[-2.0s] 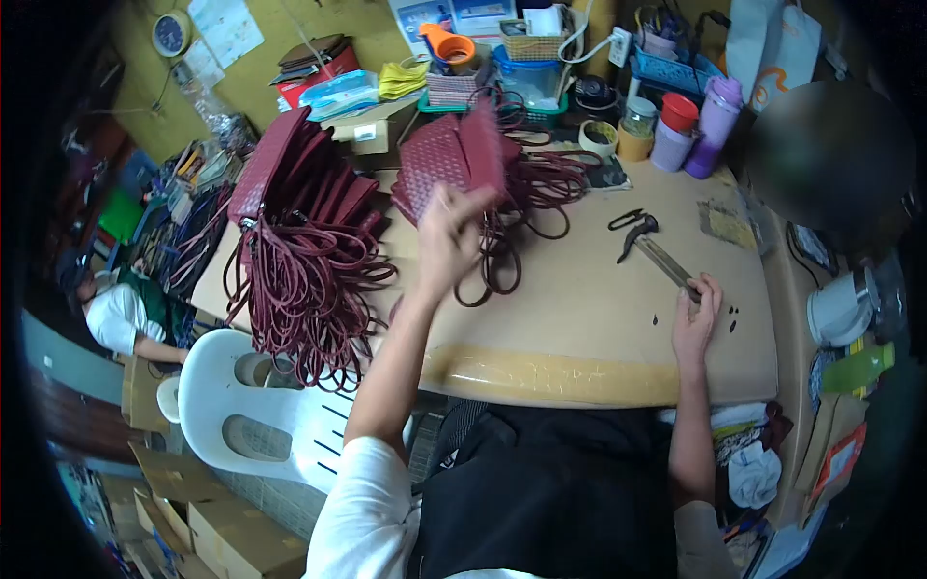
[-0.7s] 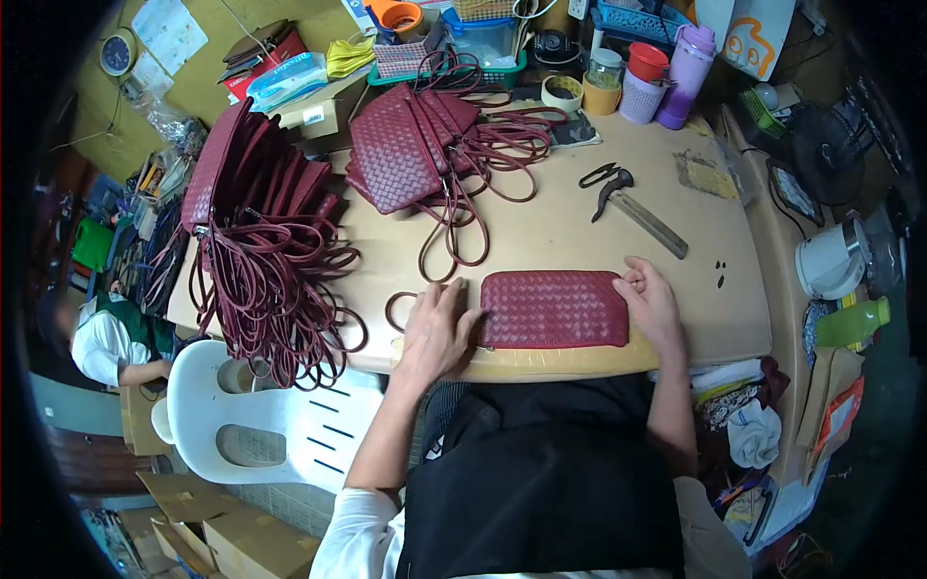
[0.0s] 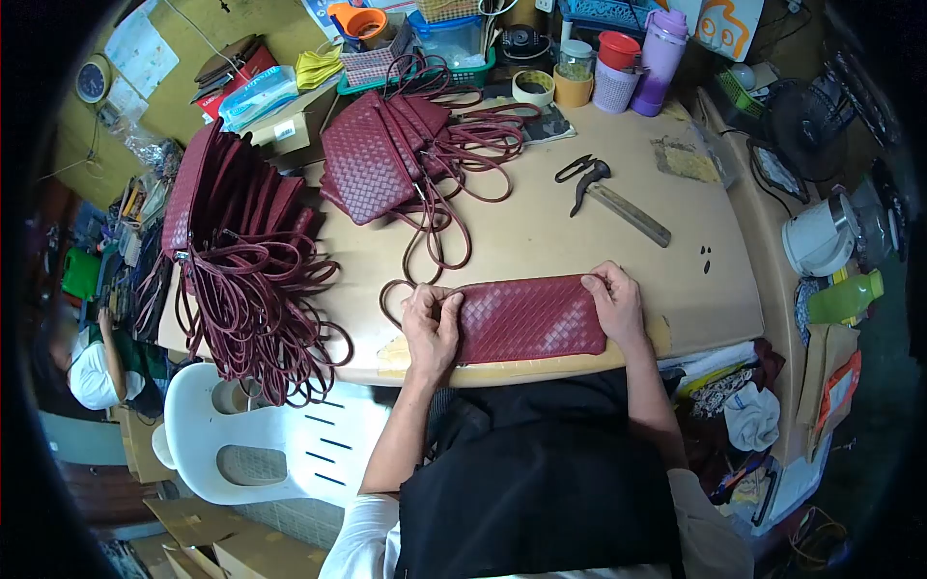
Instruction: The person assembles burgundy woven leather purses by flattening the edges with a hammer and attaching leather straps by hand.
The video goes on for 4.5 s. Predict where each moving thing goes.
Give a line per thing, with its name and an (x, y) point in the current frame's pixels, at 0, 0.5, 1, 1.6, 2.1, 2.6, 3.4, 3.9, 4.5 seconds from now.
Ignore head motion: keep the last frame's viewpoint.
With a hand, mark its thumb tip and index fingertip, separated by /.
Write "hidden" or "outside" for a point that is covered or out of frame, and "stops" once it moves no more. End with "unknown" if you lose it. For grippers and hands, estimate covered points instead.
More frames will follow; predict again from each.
wooden-handled hammer: (618, 203) (618, 203) (618, 203) (617, 210) (644, 295) (630, 269) (525, 254) (488, 267) (616, 266)
left hand: (457, 295)/(449, 301) (459, 306)/(452, 301) (471, 312)/(450, 289) (571, 378)/(579, 326) (581, 380)/(590, 319) (580, 374)/(580, 324) (575, 366)/(576, 332) stops
right hand: (584, 277)/(589, 283) (594, 277)/(597, 280) (595, 274)/(599, 267) (595, 208)/(608, 192) (625, 290)/(634, 281) (602, 278)/(616, 269) (500, 267)/(514, 255) (470, 285)/(486, 267) (607, 258)/(612, 253)

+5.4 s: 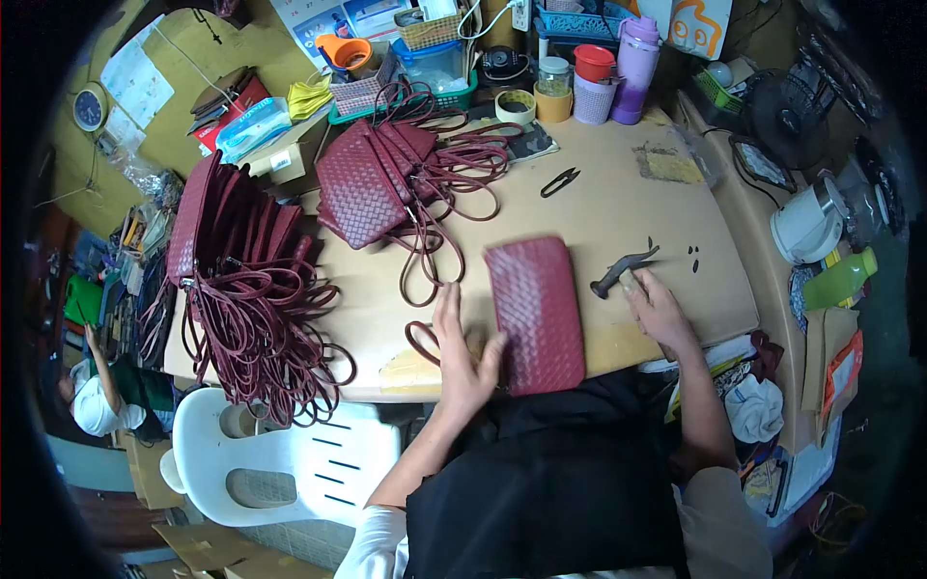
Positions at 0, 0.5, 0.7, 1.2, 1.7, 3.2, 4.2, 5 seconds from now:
burgundy woven leather purse: (535, 316) (539, 316) (537, 307) (533, 285) (534, 288) (499, 355) (472, 349) (190, 196)
wooden-handled hammer: (637, 289) (603, 240) (585, 236) (605, 266) (632, 346) (616, 247) stops
left hand: (507, 336)/(466, 291) (546, 396)/(551, 349) unknown
right hand: (628, 292)/(628, 278) (583, 230)/(593, 225) (564, 231)/(575, 228) (592, 243)/(601, 238) (606, 359)/(615, 347) (551, 310)/(555, 300) (525, 337)/(522, 323) (537, 301)/(537, 302)

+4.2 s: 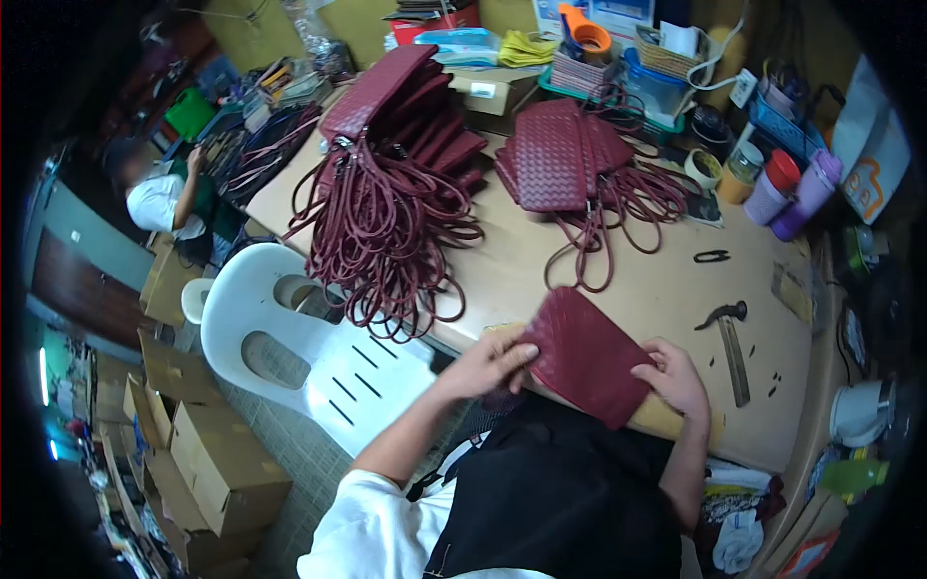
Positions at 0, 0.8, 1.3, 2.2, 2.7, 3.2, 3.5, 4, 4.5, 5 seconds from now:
burgundy woven leather purse: (587, 356) (391, 68) (393, 68) (383, 79) stops
burgundy woven leather purse: (549, 158) (549, 158) (549, 158) (548, 148) (616, 339) (611, 357) (619, 373) (611, 379) (604, 354) (611, 384)
left hand: (537, 348)/(549, 344) (350, 97)/(340, 84) (349, 92)/(349, 83) (552, 188)/(557, 152) (582, 353)/(601, 307) (553, 311)/(566, 307) (571, 336)/(572, 328) (563, 331)/(560, 328) (533, 307)/(533, 310) (638, 348)/(640, 338)
right hand: (630, 371)/(633, 358) (654, 347)/(652, 348) (654, 346)/(651, 348) (715, 348)/(726, 332) (665, 352)/(686, 317) (668, 371)/(677, 349) (692, 369)/(686, 358) (688, 369)/(679, 358) (668, 375)/(663, 377) (648, 384)/(640, 376)

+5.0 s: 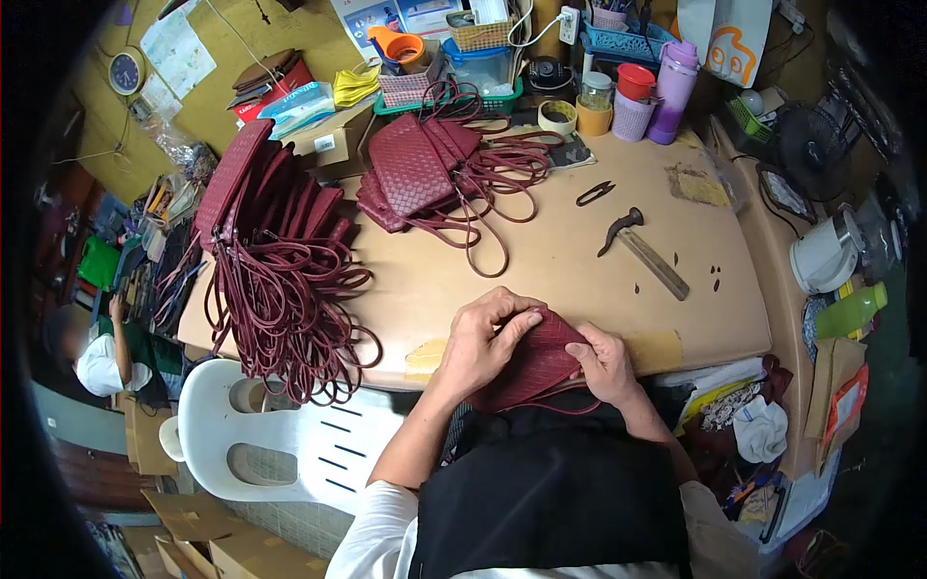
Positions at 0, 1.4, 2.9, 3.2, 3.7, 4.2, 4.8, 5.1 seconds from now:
burgundy woven leather purse: (530, 359) (551, 331) (548, 325) (547, 327) (525, 302) (529, 310) (547, 326) (546, 326)
left hand: (532, 316)/(532, 307) (485, 368)/(492, 352) (475, 305)/(486, 301) (474, 299)/(483, 286) (552, 382)/(558, 326) (523, 361)/(538, 339) (474, 369)/(483, 351) (576, 386)/(593, 346)
right hand: (567, 343)/(559, 338) (625, 303)/(622, 303) (628, 312)/(631, 330) (626, 314)/(629, 330) (552, 366)/(564, 373) (556, 350)/(570, 349) (654, 304)/(662, 295) (637, 245)/(645, 240)

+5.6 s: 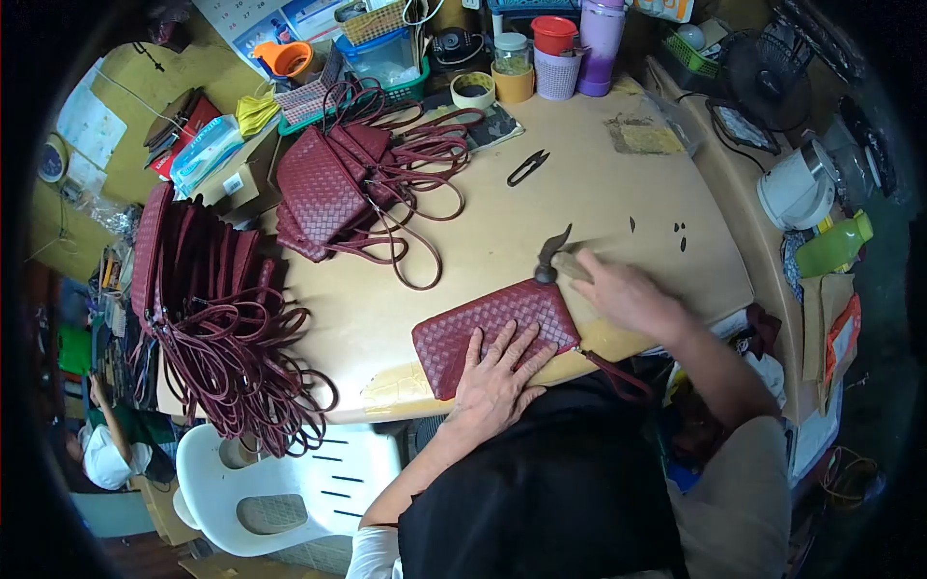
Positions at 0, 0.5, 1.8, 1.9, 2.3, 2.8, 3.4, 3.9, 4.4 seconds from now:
burgundy woven leather purse: (492, 335) (490, 336) (479, 339) (480, 340) (488, 338) (496, 338) (503, 346) (494, 390) (513, 393)
wooden-handled hammer: (582, 271) (603, 280) (436, 270) (454, 286) (502, 257) (592, 263) (566, 229) stops
right hand: (577, 284)/(585, 268) (595, 295)/(602, 279) (418, 298)/(424, 271) (426, 300)/(435, 276) (484, 285)/(501, 262) (566, 266)/(591, 262) (526, 256)/(523, 229) (467, 349)/(495, 353) (467, 338)/(485, 341)

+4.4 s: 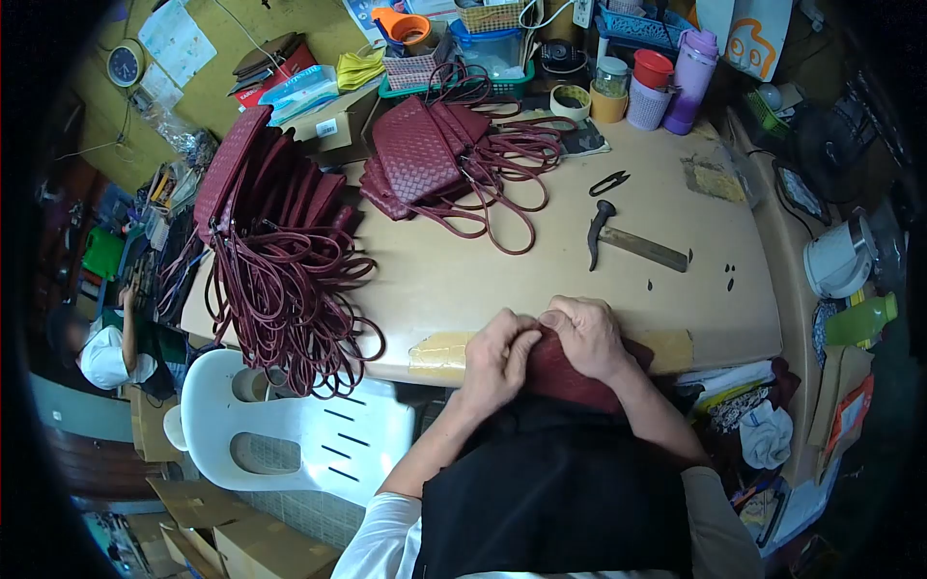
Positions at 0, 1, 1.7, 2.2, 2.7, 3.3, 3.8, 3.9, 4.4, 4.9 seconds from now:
burgundy woven leather purse: (572, 371) (254, 195) (229, 154) (224, 170) stops
burgundy woven leather purse: (414, 151) (414, 151) (414, 151) (408, 138) (547, 341) (550, 355) (554, 361) (553, 363) (561, 371) (558, 373)
left hand: (531, 330)/(530, 328) (255, 315)/(228, 254) (233, 207)/(226, 168) (430, 169)/(428, 152) (527, 371)/(505, 306) (525, 307)/(527, 297) (546, 309)/(539, 299) (546, 316)/(541, 304) (561, 331)/(556, 324) (549, 334)/(546, 329)
right hand: (540, 314)/(551, 322) (569, 301)/(564, 306) (656, 267)/(669, 245) (657, 265)/(673, 240) (569, 293)/(567, 271) (578, 304)/(574, 305) (567, 324)/(575, 304) (563, 319)/(572, 301) (576, 319)/(585, 309) (563, 328)/(571, 326)

